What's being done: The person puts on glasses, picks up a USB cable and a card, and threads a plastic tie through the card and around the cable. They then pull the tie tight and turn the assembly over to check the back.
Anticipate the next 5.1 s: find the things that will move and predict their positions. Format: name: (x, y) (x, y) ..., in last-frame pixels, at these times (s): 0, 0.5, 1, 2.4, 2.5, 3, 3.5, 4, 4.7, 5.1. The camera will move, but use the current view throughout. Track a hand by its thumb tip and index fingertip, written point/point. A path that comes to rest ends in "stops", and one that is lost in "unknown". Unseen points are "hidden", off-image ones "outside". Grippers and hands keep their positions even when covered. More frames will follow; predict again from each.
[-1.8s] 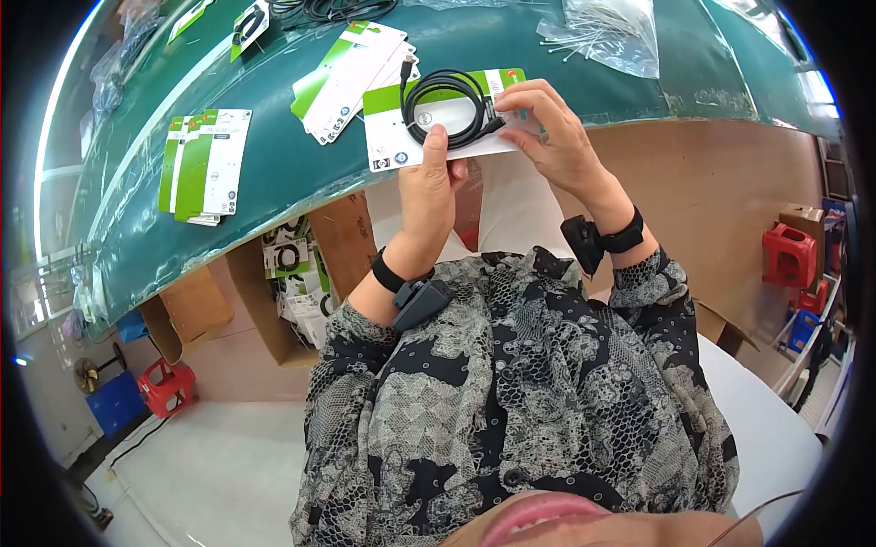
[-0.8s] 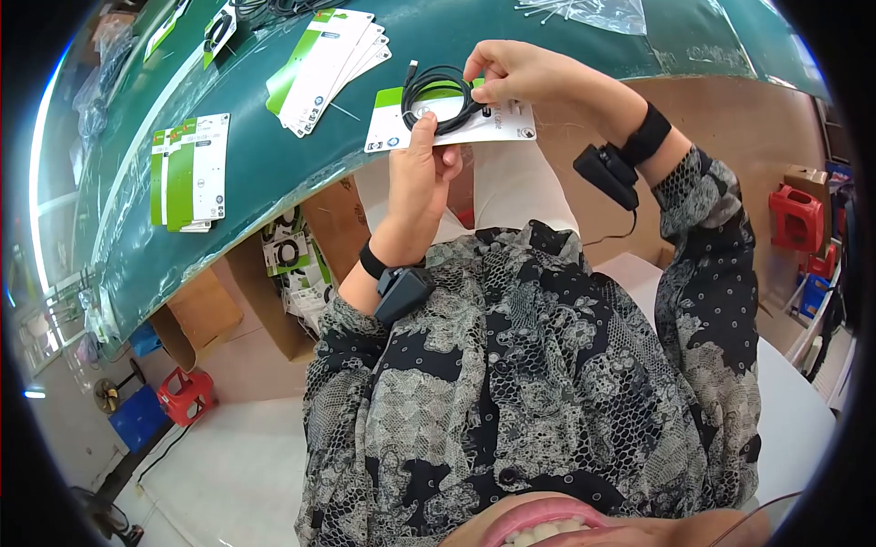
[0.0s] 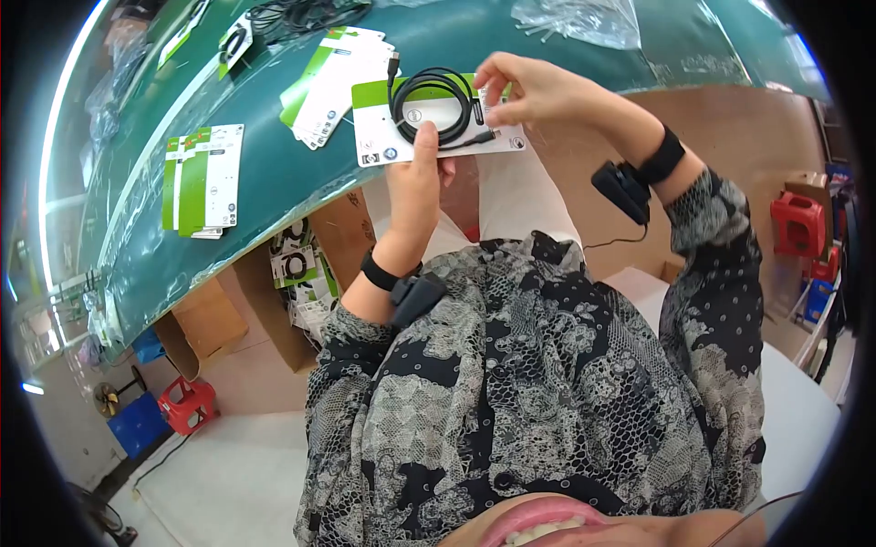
green and white packaging card: (438, 119) (452, 119) (459, 129) (437, 114) (430, 118) (452, 125) (465, 123) (466, 136) (448, 80) (456, 76)
coiled black USB cable: (433, 107) (457, 116) (464, 123) (494, 102) (502, 72) (450, 115) (461, 114) (453, 122) (427, 70) (430, 65)
left hand: (430, 125)/(436, 123) (448, 130)/(445, 126) (457, 139)/(455, 141) (438, 131)/(450, 137) (426, 129)/(445, 135) (433, 135)/(444, 128) (448, 149)/(447, 126) (460, 157)/(459, 152) (433, 91)/(424, 85) (433, 87)/(429, 82)
right hand: (488, 111)/(481, 90) (449, 98)/(418, 76) (453, 73)/(460, 68) (490, 84)/(495, 60) (497, 58)/(505, 34) (490, 159)/(460, 135) (502, 153)/(486, 140) (490, 169)/(479, 159) (570, 16)/(582, 10) (591, 25)/(597, 25)

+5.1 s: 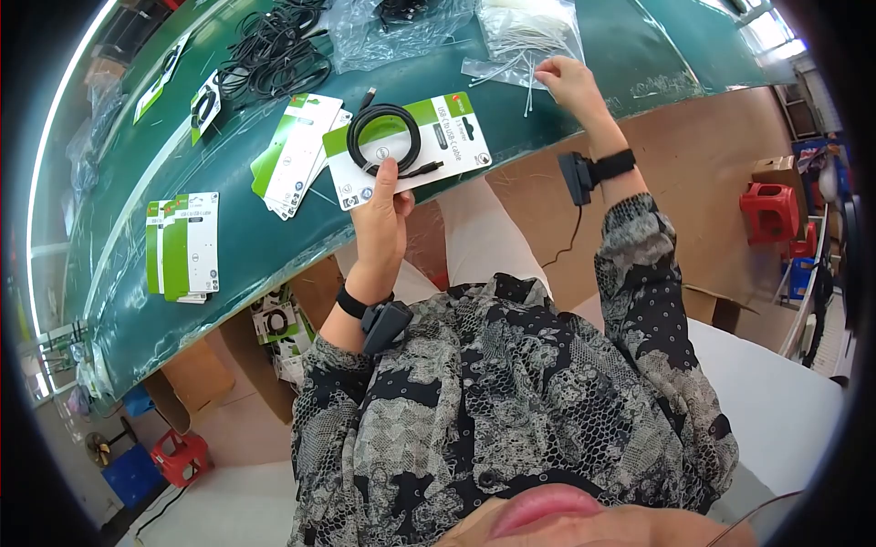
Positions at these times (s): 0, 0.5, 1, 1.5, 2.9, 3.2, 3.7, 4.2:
green and white packaging card: (408, 148) (403, 115) (417, 126) (414, 121) (406, 116) (402, 121) (397, 131) (395, 141)
coiled black USB cable: (383, 139) (361, 120) (372, 127) (373, 128) (338, 118) (356, 109) (378, 123) (393, 132)
white plastic zip tie: (532, 74) (461, 159) (445, 172) (424, 179) (361, 167) hidden hidden hidden
left hand: (387, 162)/(384, 156) (359, 146)/(368, 145) (367, 150)/(379, 152) (367, 153)/(382, 154) (347, 150)/(379, 135) (364, 139)/(376, 124) (384, 152)/(371, 133) (390, 166)/(377, 148)
right hand: (537, 71)/(543, 69) (490, 164)/(491, 158) (464, 174)/(462, 163) (453, 178)/(449, 172) (433, 175)/(420, 159) (425, 152)/(417, 138) (432, 171)/(407, 152) (426, 183)/(417, 176)

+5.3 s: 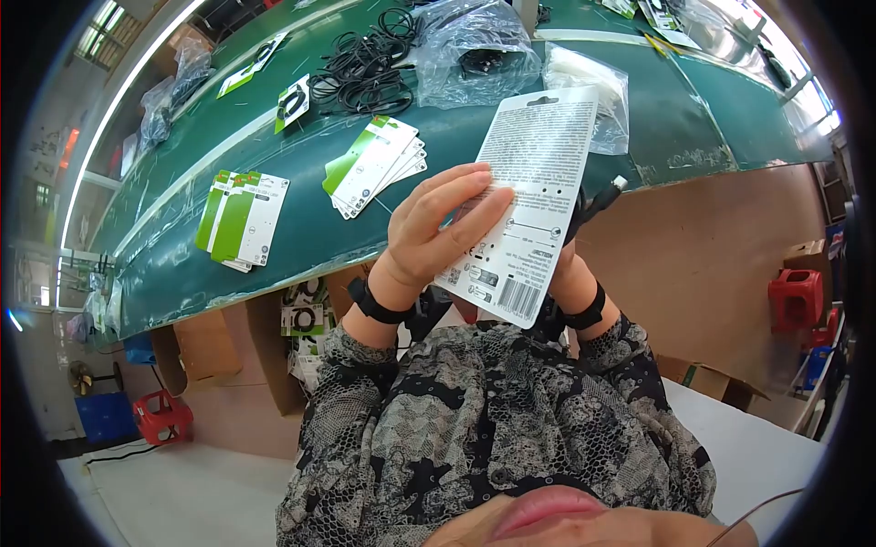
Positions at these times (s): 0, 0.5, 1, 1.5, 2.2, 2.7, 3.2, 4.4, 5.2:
green and white packaging card: (523, 202) (533, 206) (530, 208) (484, 144) (480, 144) (483, 149) (481, 151) (473, 155) (474, 155)
coiled black USB cable: (586, 209) (605, 222) (604, 226) (495, 142) (490, 143) (490, 151) (488, 155) (485, 160) (480, 158)
left hand: (493, 213)/(508, 194) (494, 217)/(518, 200) (492, 209)/(516, 195) (482, 169)/(473, 147) (483, 170)/(461, 144) (482, 174)/(459, 148) (480, 178)/(453, 149) (476, 185)/(451, 158) (472, 182)/(445, 155)
right hand: (492, 239)/(492, 205) (493, 259)/(481, 217) (502, 245)/(493, 213) (520, 165)/(526, 161) (510, 168)/(512, 158) (519, 186)/(524, 182) (515, 196)/(520, 193) stops

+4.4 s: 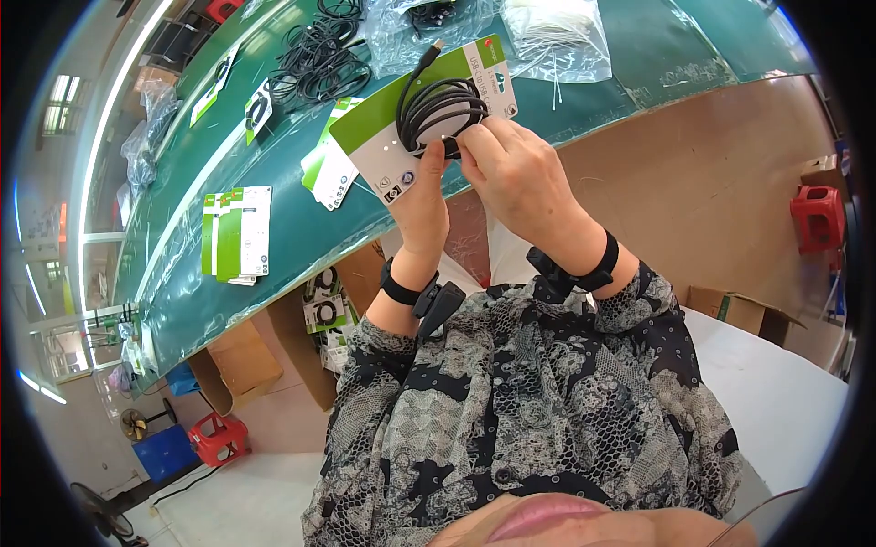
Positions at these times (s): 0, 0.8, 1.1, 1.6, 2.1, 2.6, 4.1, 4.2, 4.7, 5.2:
green and white packaging card: (427, 116) (427, 116) (424, 112) (432, 117) (436, 114) (435, 115) (429, 114) (422, 110) (460, 120) (460, 115)
coiled black USB cable: (442, 118) (436, 117) (432, 114) (438, 117) (444, 120) (447, 122) (425, 115) (403, 114) (443, 121) (446, 112)
white plastic zip tie: (450, 137) (448, 135) (450, 146) hidden hidden hidden (446, 149) (426, 154) (464, 165) (477, 150)
left hand: (438, 147)/(405, 125) (431, 145)/(398, 123) (428, 145)/(399, 123) (433, 148)/(400, 124) (440, 145)/(416, 123) (442, 147)/(417, 126) (421, 144)/(411, 127) (406, 142)/(406, 125) (435, 152)/(442, 133) (442, 145)/(449, 126)
right hand: (472, 148)/(476, 146) (473, 154)/(473, 143) (468, 169)/(464, 146) (467, 182)/(466, 160) (475, 150)/(471, 132) (485, 154)/(476, 138) (504, 138)/(495, 122) (563, 108)/(563, 83) (484, 142)/(477, 133) (485, 157)/(477, 131)

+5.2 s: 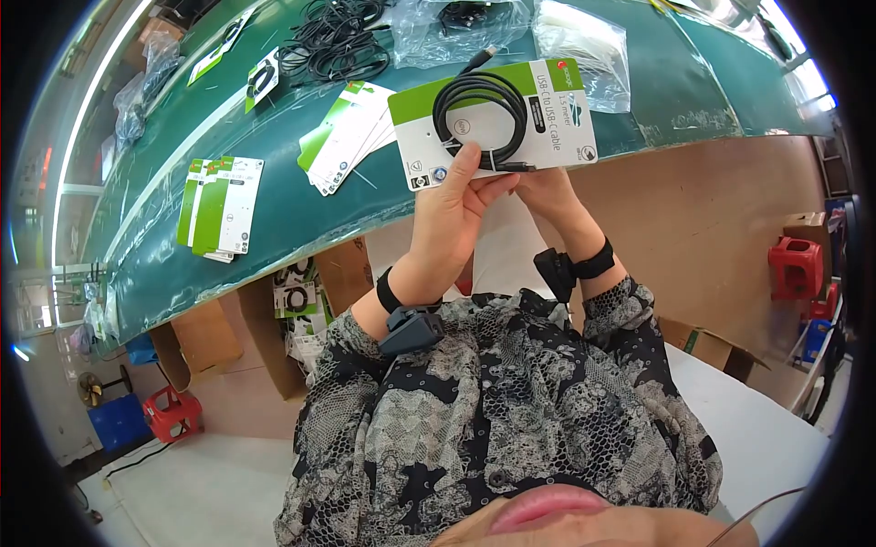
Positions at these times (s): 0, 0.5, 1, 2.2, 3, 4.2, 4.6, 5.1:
green and white packaging card: (493, 123) (495, 123) (487, 119) (508, 152) (467, 115) (482, 150) (474, 154) (482, 159)
coiled black USB cable: (479, 118) (492, 120) (492, 113) (495, 152) (472, 109) (486, 153) (479, 152) (486, 161)
white plastic zip tie: (493, 160) (497, 159) (496, 148) (487, 188) (486, 145) (494, 122) (484, 123) (494, 133)
left hand: (470, 150)/(477, 132) (474, 146)/(475, 127) (474, 140)/(475, 120) (471, 177)/(476, 149) (461, 166)/(462, 140) (453, 176)/(469, 162) (443, 175)/(469, 166) (452, 174)/(469, 161)
right hand: (500, 168)/(496, 140) (502, 143)/(508, 118) (524, 162)/(529, 139) (508, 199)/(504, 177) (518, 146)/(498, 136) (501, 194)/(486, 171) (503, 188)/(481, 173) (501, 192)/(482, 179)

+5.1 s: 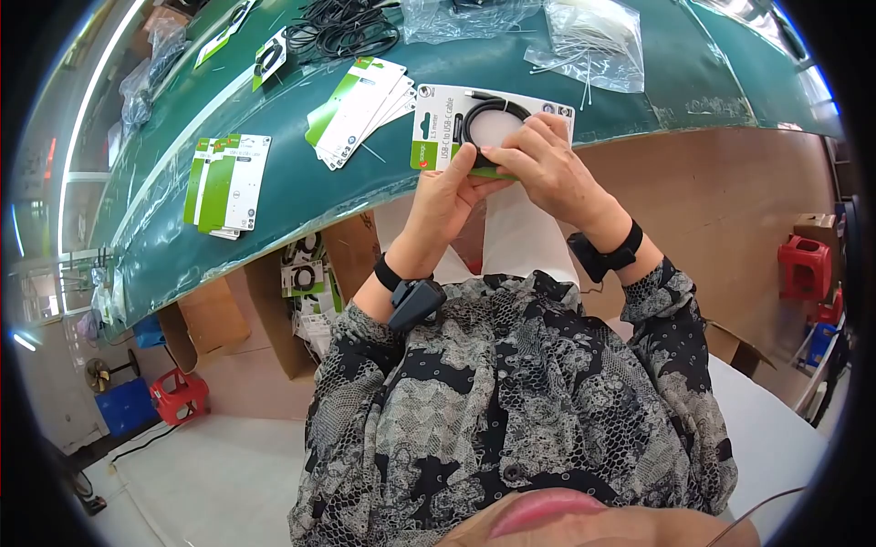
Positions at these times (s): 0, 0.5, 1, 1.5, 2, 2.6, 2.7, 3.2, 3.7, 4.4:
green and white packaging card: (493, 131) (489, 117) (481, 87) (503, 84) (510, 95) (510, 99) (506, 106) (529, 128) (510, 133) (479, 93)
coiled black USB cable: (497, 133) (496, 118) (491, 92) (514, 89) (519, 100) (525, 105) (524, 112) (539, 124) (533, 128) (497, 87)
white plastic zip tie: (505, 105) (501, 89) (496, 63) (522, 64) (527, 71) (532, 75) (528, 81) (535, 97) (526, 101) (479, 64)
left hand: (462, 146)/(480, 133) (469, 126)/(481, 118) (493, 145)/(482, 127) (525, 166)/(530, 154) (478, 130)/(477, 101) (505, 139)/(506, 130) (496, 128)/(500, 128) (502, 139)/(509, 123) (503, 150)/(499, 133) (470, 107)/(459, 92)
right hand: (513, 165)/(492, 150) (541, 108)/(561, 70) (520, 84)/(537, 55) (539, 87)/(555, 63) (551, 94)/(564, 70) (557, 95)/(566, 74) (560, 100)/(570, 76) (545, 158)/(534, 134) (551, 161)/(531, 148) (584, 70)/(595, 70)

